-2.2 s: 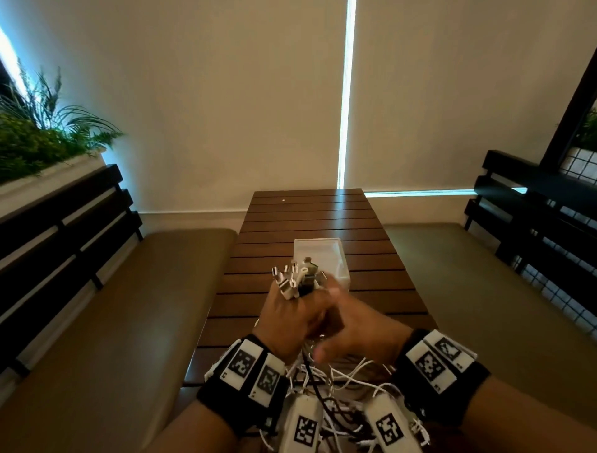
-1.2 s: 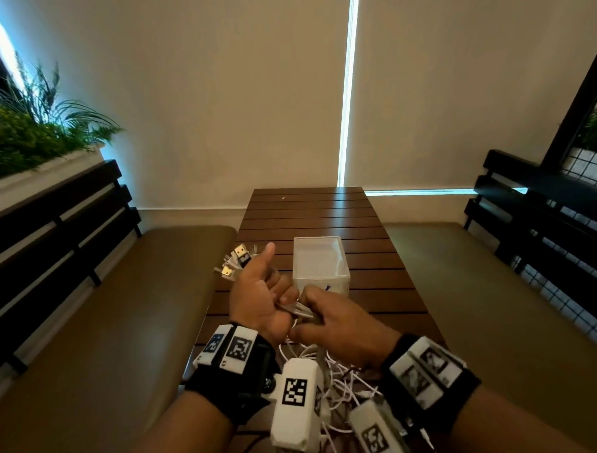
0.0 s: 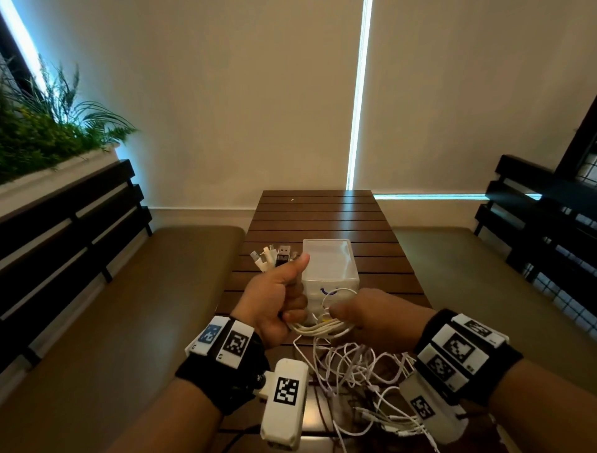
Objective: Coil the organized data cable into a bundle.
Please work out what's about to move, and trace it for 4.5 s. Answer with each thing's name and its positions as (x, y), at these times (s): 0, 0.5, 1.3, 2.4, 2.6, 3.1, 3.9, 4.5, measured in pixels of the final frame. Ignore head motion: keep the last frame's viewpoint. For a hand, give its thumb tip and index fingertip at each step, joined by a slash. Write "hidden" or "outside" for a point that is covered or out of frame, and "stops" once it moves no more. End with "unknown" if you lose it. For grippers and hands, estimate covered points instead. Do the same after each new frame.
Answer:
bundle of white and black USB cables: (317, 328) (328, 327) (332, 319) (345, 337) (350, 340) (324, 305) (326, 310) (322, 303)
left hand: (306, 257)/(289, 277) (336, 271)/(336, 295) (340, 342)/(347, 316) (369, 331)/(368, 311) (362, 324)/(366, 313) (333, 273)/(336, 293) (348, 283)/(346, 296) (352, 301)/(349, 307)
right hand: (328, 340)/(329, 328) (324, 314)/(329, 313) (343, 326)/(342, 312) (341, 311)/(345, 303) (344, 311)/(345, 304) (309, 336)/(316, 326) (297, 365)/(299, 354) (302, 335)/(297, 318)

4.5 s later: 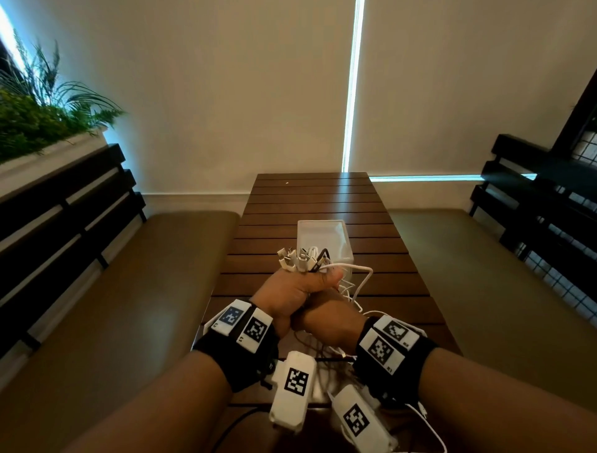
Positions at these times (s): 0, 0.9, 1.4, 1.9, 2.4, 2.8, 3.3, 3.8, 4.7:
bundle of white and black USB cables: (315, 280) (313, 285) (318, 286) (299, 289) (298, 301) (313, 297) (311, 299) (310, 299) (306, 288)
left hand: (345, 276)/(342, 283) (314, 280)/(318, 284) (301, 267)/(295, 278) (298, 254)/(301, 275) (319, 255)/(322, 271) (316, 251)/(315, 274) (323, 256)/(326, 264) (318, 255)/(337, 268) (304, 244)/(315, 265)
right hand: (296, 312)/(291, 296) (308, 279)/(314, 279) (320, 274)/(312, 292) (300, 270)/(305, 283) (293, 277)/(281, 274) (306, 269)/(292, 273) (307, 282)/(320, 273) (309, 302)/(312, 266) (290, 315)/(291, 276)

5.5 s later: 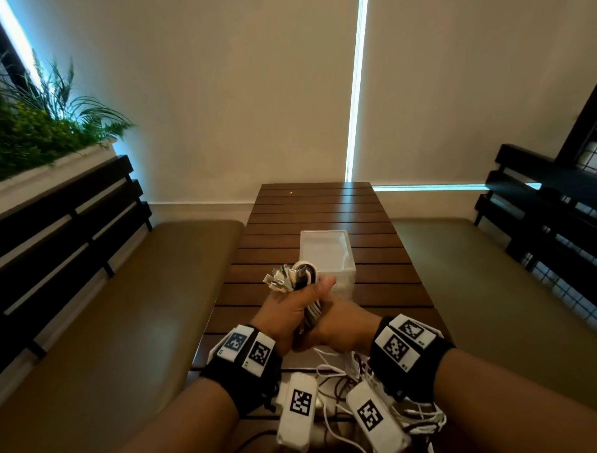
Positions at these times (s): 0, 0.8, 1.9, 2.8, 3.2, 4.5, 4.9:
bundle of white and black USB cables: (310, 308) (313, 310) (303, 316) (321, 314) (322, 313) (328, 303) (325, 308)
left hand: (334, 278)/(333, 279) (338, 278)/(333, 288) (289, 248)/(297, 282) (346, 290)/(342, 302) (353, 316)/(347, 326) (334, 293)/(339, 307) (343, 298)/(339, 302)
right hand: (298, 346)/(291, 327) (306, 334)/(296, 328) (311, 361)/(323, 342) (335, 309)/(347, 310) (333, 301)/(348, 304) (310, 357)/(304, 341) (297, 365)/(291, 357)

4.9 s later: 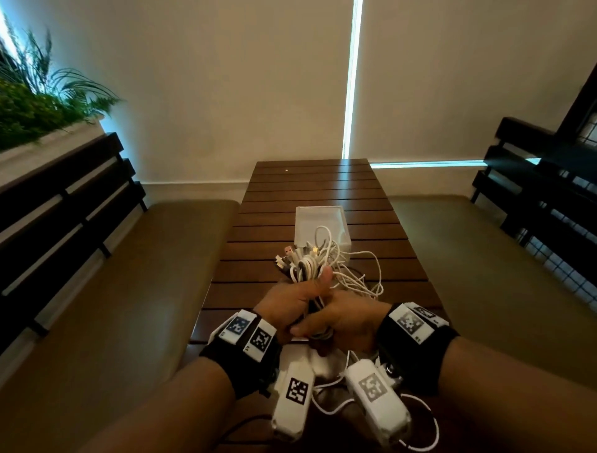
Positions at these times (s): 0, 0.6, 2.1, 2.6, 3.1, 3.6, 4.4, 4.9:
bundle of white and black USB cables: (319, 278) (321, 280) (288, 290) (284, 283) (287, 279) (286, 282) (277, 277) (287, 283)
left hand: (337, 267)/(333, 274) (334, 290)/(334, 290) (314, 299)/(300, 311) (306, 290)/(301, 297) (303, 274)/(299, 285) (301, 262)/(310, 275) (298, 264)/(292, 284) (312, 280)/(311, 281)
right hand: (292, 333)/(286, 327) (294, 340)/(290, 340) (309, 298)/(299, 239) (306, 289)/(315, 277) (318, 272)/(324, 293) (310, 254)/(300, 270) (293, 260)/(291, 282) (304, 253)/(303, 267)

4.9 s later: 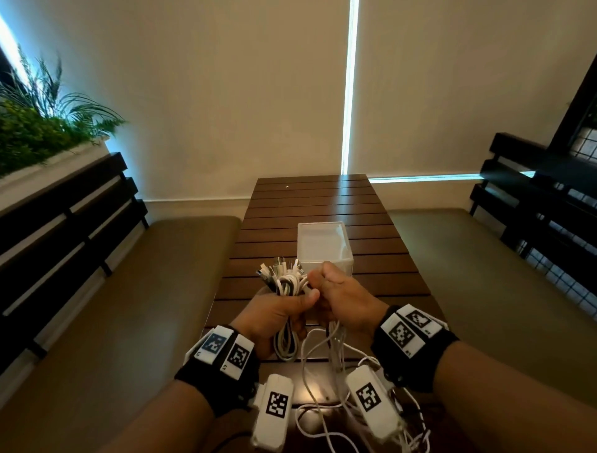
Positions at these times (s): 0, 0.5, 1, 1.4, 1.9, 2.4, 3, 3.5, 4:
bundle of white and black USB cables: (292, 301) (304, 305) (308, 303) (295, 299) (293, 308) (281, 309) (280, 308) (295, 307) (301, 302)
left hand: (317, 297)/(316, 298) (328, 312)/(329, 295) (332, 314)/(330, 293) (311, 298)/(316, 291) (312, 279)/(316, 292) (288, 270)/(276, 292) (295, 272)/(295, 289) (308, 281)/(314, 264) (308, 283)/(325, 282)
right hand: (309, 270)/(307, 284) (322, 251)/(287, 280) (323, 247)/(283, 275) (296, 323)/(296, 298) (300, 324)/(301, 324) (298, 327)/(305, 314) (290, 329)/(303, 317) (286, 340)/(279, 316) (300, 340)/(290, 317)

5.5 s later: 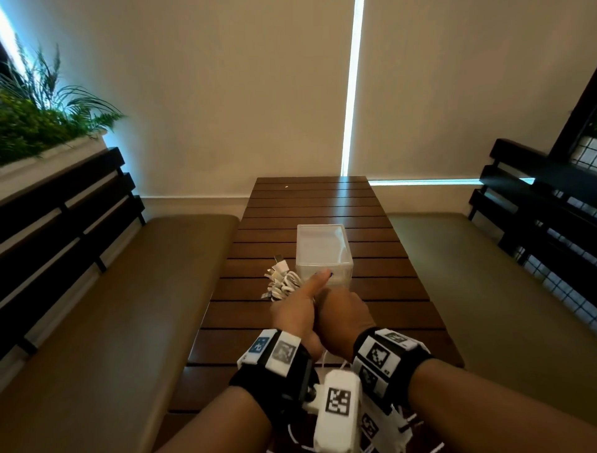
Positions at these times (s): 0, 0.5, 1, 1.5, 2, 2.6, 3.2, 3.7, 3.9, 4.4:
bundle of white and black USB cables: (291, 294) (288, 294) (288, 305) (287, 303) (309, 295) (308, 296) (304, 305) (306, 299) (301, 292) (311, 286)
left hand: (338, 272)/(323, 281) (283, 253)/(287, 274) (282, 251)/(278, 271) (304, 259)/(292, 271) (334, 279)/(334, 276) (337, 307)/(335, 286) (326, 318)/(327, 308) (322, 315)/(325, 301) (317, 296)/(318, 290) (329, 286)/(332, 284)
right hand: (308, 306)/(311, 308) (287, 331)/(301, 292) (309, 345)/(304, 332) (320, 342)/(330, 339) (331, 310)/(327, 292) (327, 297)/(332, 274) (322, 293)/(331, 278) (324, 288)/(326, 274) (298, 327)/(307, 325) (303, 344)/(294, 324)

